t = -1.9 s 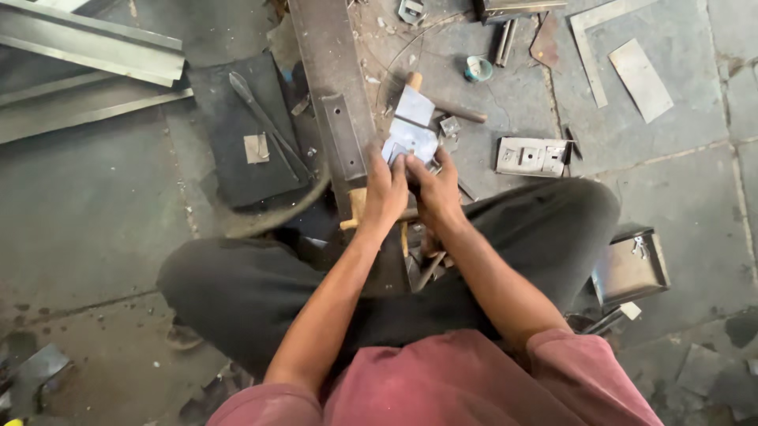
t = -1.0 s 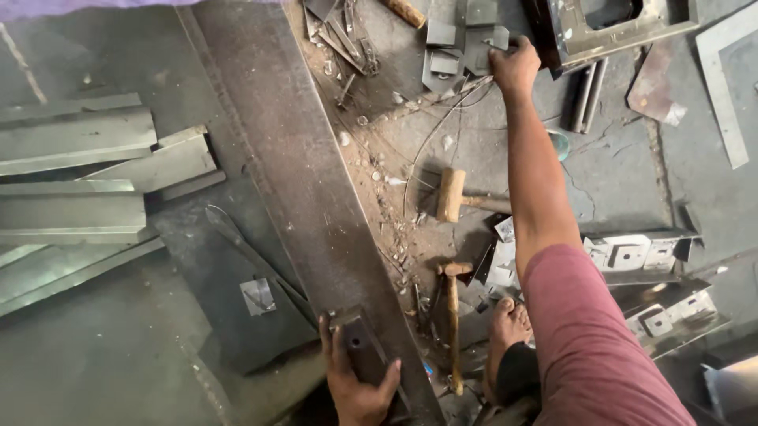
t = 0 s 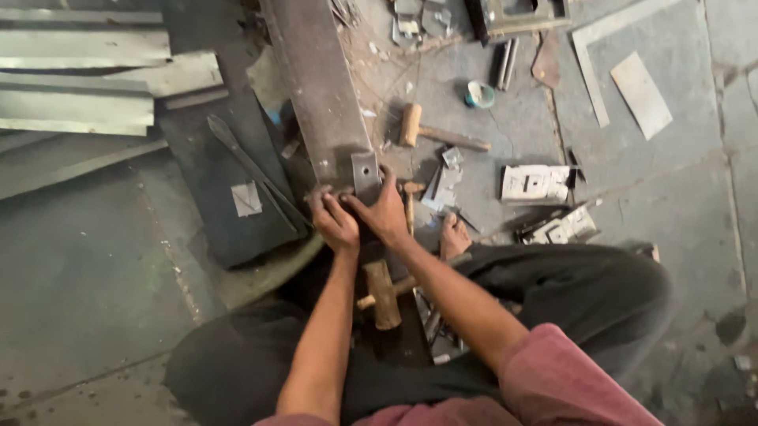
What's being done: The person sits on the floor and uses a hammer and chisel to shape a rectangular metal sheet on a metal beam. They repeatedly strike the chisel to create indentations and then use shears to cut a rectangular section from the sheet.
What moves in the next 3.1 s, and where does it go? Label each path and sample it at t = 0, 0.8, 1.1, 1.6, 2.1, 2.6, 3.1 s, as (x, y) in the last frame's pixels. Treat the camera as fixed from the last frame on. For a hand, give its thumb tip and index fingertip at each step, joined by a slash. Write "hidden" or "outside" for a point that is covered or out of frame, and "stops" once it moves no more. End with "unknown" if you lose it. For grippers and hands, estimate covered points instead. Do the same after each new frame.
flat metal bar with holes: (366, 180) (409, 178) (409, 188) stops
wooden mallet: (384, 293) (384, 293) (384, 293) (397, 274) (440, 219) hidden hidden
steel chisel: (335, 199) (330, 187) (330, 181) (316, 183) hidden hidden hidden
left hand: (324, 195)/(325, 186) (341, 181)/(317, 174) (342, 170)/(313, 161) (325, 161)/(304, 157) (326, 190)/(275, 197) (338, 204)/(308, 202) (374, 225)/(353, 222)
right hand: (339, 196)/(381, 157) (399, 176)/(419, 157) (385, 188)/(401, 172) (446, 268)/(443, 261) (409, 248)/(421, 217) (614, 336)/(613, 331) (593, 425)/(584, 425)

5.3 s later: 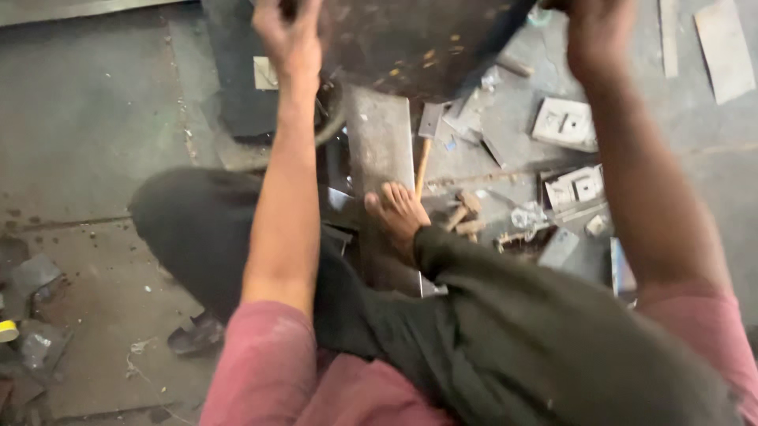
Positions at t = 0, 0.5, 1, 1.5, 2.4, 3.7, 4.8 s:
steel chisel: (288, 9) (254, 48) hidden hidden (256, 135) (290, 30) (324, 25)
large rectangular metal sheet: (420, 35) (325, 25) (365, 64) (374, 80) stops
hammer with bamboo handle: (422, 168) (422, 168) (422, 168) (422, 168) (422, 168) (482, 207) (445, 39)
left hand: outside (262, 27)/(263, 49) (338, 110)/(327, 102) (340, 130)/(342, 128) (270, 122)/(263, 120) (295, 14)/(288, 5) (330, 16)/(319, 8)
right hand: outside (360, 195)/(347, 158) (419, 110)/(429, 103) (427, 143)/(438, 134) (479, 157)/(495, 148) (482, 217)/(494, 214) (455, 88)/(463, 90)

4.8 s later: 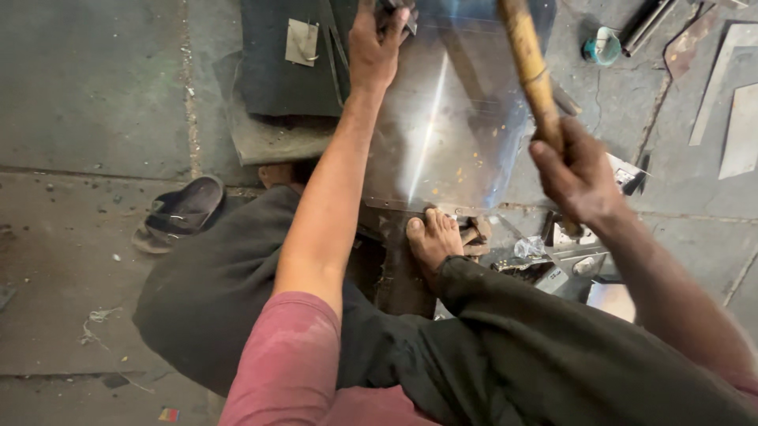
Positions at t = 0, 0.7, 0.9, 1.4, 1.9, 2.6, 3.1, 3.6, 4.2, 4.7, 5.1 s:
steel chisel: (396, 14) (395, 24) (392, 16) (365, 37) (396, 32) (401, 46) (404, 38) (401, 46) (400, 47) (398, 58) (399, 69)
large rectangular metal sheet: (448, 104) (448, 104) (448, 104) (445, 117) (448, 130) stops
hammer with bamboo handle: (533, 77) (627, 40) (549, 51) (515, 97) (529, 100) (540, 82) (500, 69) (562, 86) (486, 77) (536, 107) (523, 113)
left hand: (407, 7)/outside (414, 3)/outside outside (376, 27)/(361, 17) (395, 25)/(388, 11) (422, 36)/(413, 31) (418, 36)/(409, 25) (418, 48)/(408, 35) (413, 62)/(399, 40) (415, 74)/(402, 47) (411, 83)/(404, 63)
right hand: (540, 147)/(545, 150) (588, 78)/(598, 74) (527, 96)/(545, 89) (493, 142)/(517, 113) (510, 150)/(529, 125) (535, 131)/(551, 124) (531, 128)/(549, 126) (544, 137)/(553, 131) (512, 154)/(529, 156) (526, 169)/(543, 164) (521, 173)/(532, 161)

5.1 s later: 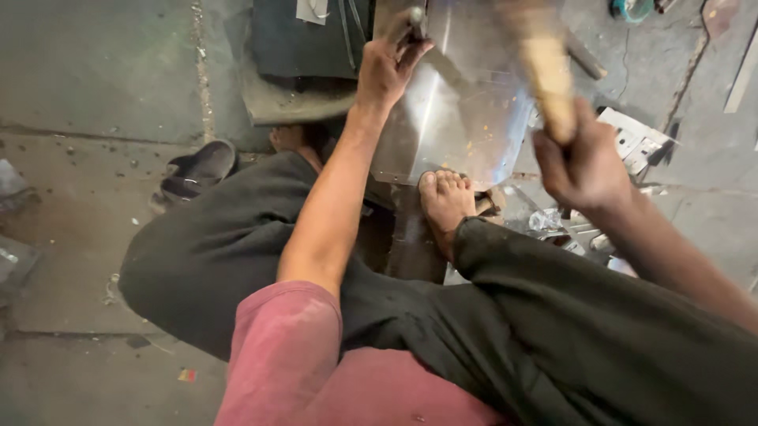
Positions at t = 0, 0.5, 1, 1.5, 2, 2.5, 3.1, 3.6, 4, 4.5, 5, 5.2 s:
steel chisel: (415, 26) (408, 30) (347, 23) (333, 11) outside outside outside outside outside outside (416, 8) (411, 9)
large rectangular metal sheet: (454, 85) (454, 85) (454, 85) (423, 67) (420, 74) (420, 82) stops
hammer with bamboo handle: (545, 65) (531, 58) (532, 57) (499, 58) (515, 61) (529, 70) (509, 72) (596, 52) (519, 16) (611, 22) (548, 40) (559, 40)
left hand: (427, 42)/(420, 20) (425, 46)/(413, 22) (356, 14)/(352, 15) (362, 31)/(354, 31) (364, 34)/(354, 37) outside outside outside outside (421, 2)/outside (425, 19)/(415, 1) (421, 20)/(413, 1)
right hand: (540, 129)/(552, 117) (536, 130)/(551, 130) (527, 123)/(549, 128) (490, 118)/(502, 116) (491, 119)/(502, 115) (503, 129)/(515, 123) (507, 140)/(517, 140) (573, 123)/(574, 111) (546, 84)/(566, 65) (574, 59)/(580, 47) (526, 88)/(543, 72) (553, 95)/(561, 73)

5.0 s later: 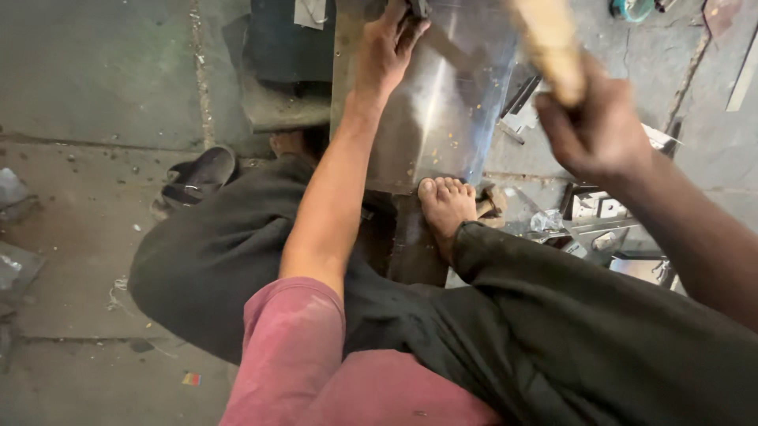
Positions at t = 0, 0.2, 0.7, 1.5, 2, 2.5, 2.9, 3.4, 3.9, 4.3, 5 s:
steel chisel: (416, 11) (411, 12) (416, 19) (412, 36) (412, 43) (411, 51) (387, 31) (358, 8) (352, 0) (365, 39) (399, 54)
large rectangular metal sheet: (420, 85) (420, 85) (420, 85) (420, 85) (420, 85) (420, 85) (418, 72) (352, 101) (347, 97) (345, 106) (345, 106)
hammer with bamboo handle: (551, 45) (562, 43) (602, 58) (525, 79) (493, 67) (494, 74) (532, 56) (499, 117) (483, 135) (483, 136) (610, 63)
left hand: (425, 21)/(415, 4) (422, 23)/(413, 4) (426, 34)/(417, 14) (423, 52)/(413, 27) (418, 56)/(411, 40) (423, 59)/(418, 44) (351, 35)/(312, 54) (378, 49)/(341, 7) (378, 51)/outside (376, 39)/(367, 26) (412, 69)/(402, 55)
right hand: (529, 93)/(545, 77) (556, 98)/(564, 76) (550, 114)/(560, 98) (530, 133)/(543, 131) (531, 130)/(541, 133) (527, 146)/(549, 150) (525, 117)/(531, 120) (515, 165)/(535, 164) (504, 182)/(521, 179) (501, 184)/(520, 183) (587, 154)/(580, 160)

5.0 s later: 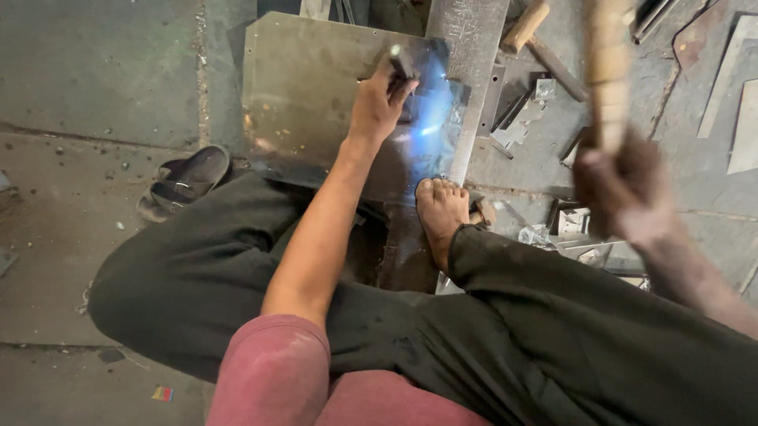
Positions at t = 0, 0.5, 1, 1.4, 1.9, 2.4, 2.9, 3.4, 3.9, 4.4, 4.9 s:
steel chisel: (403, 66) (403, 70) (406, 88) (403, 92) (403, 95) (237, 73) (332, 62) (393, 95) (392, 123) (212, 93) (287, 54)
large rectangular metal sheet: (353, 109) (353, 109) (353, 109) (353, 109) (353, 109) (353, 109) (353, 109) (353, 109) (353, 109) (347, 109) (418, 84)
hammer with bamboo handle: (608, 77) (594, 83) (475, 118) (468, 117) (493, 102) (491, 113) (475, 130) (480, 113) (451, 141) (482, 127) (513, 110)
left hand: (415, 81)/(405, 68) (414, 88)/(406, 72) (413, 98)/(405, 75) (410, 106)/(402, 82) (410, 109)/(403, 81) (257, 68)/(243, 67) (336, 61)/(330, 56) (402, 108)/(397, 93) (408, 117)/(402, 108) (253, 74)/(202, 89) (322, 52)/(292, 52)
right hand: (586, 162)/(578, 169) (544, 154)/(551, 151) (516, 167)/(534, 162) (506, 172)/(525, 169) (517, 163)/(534, 169) (505, 175)/(517, 182) (491, 184)/(505, 191) (499, 181)/(515, 190) (493, 186)/(514, 178) (497, 183)/(512, 189) (509, 170)/(515, 174)

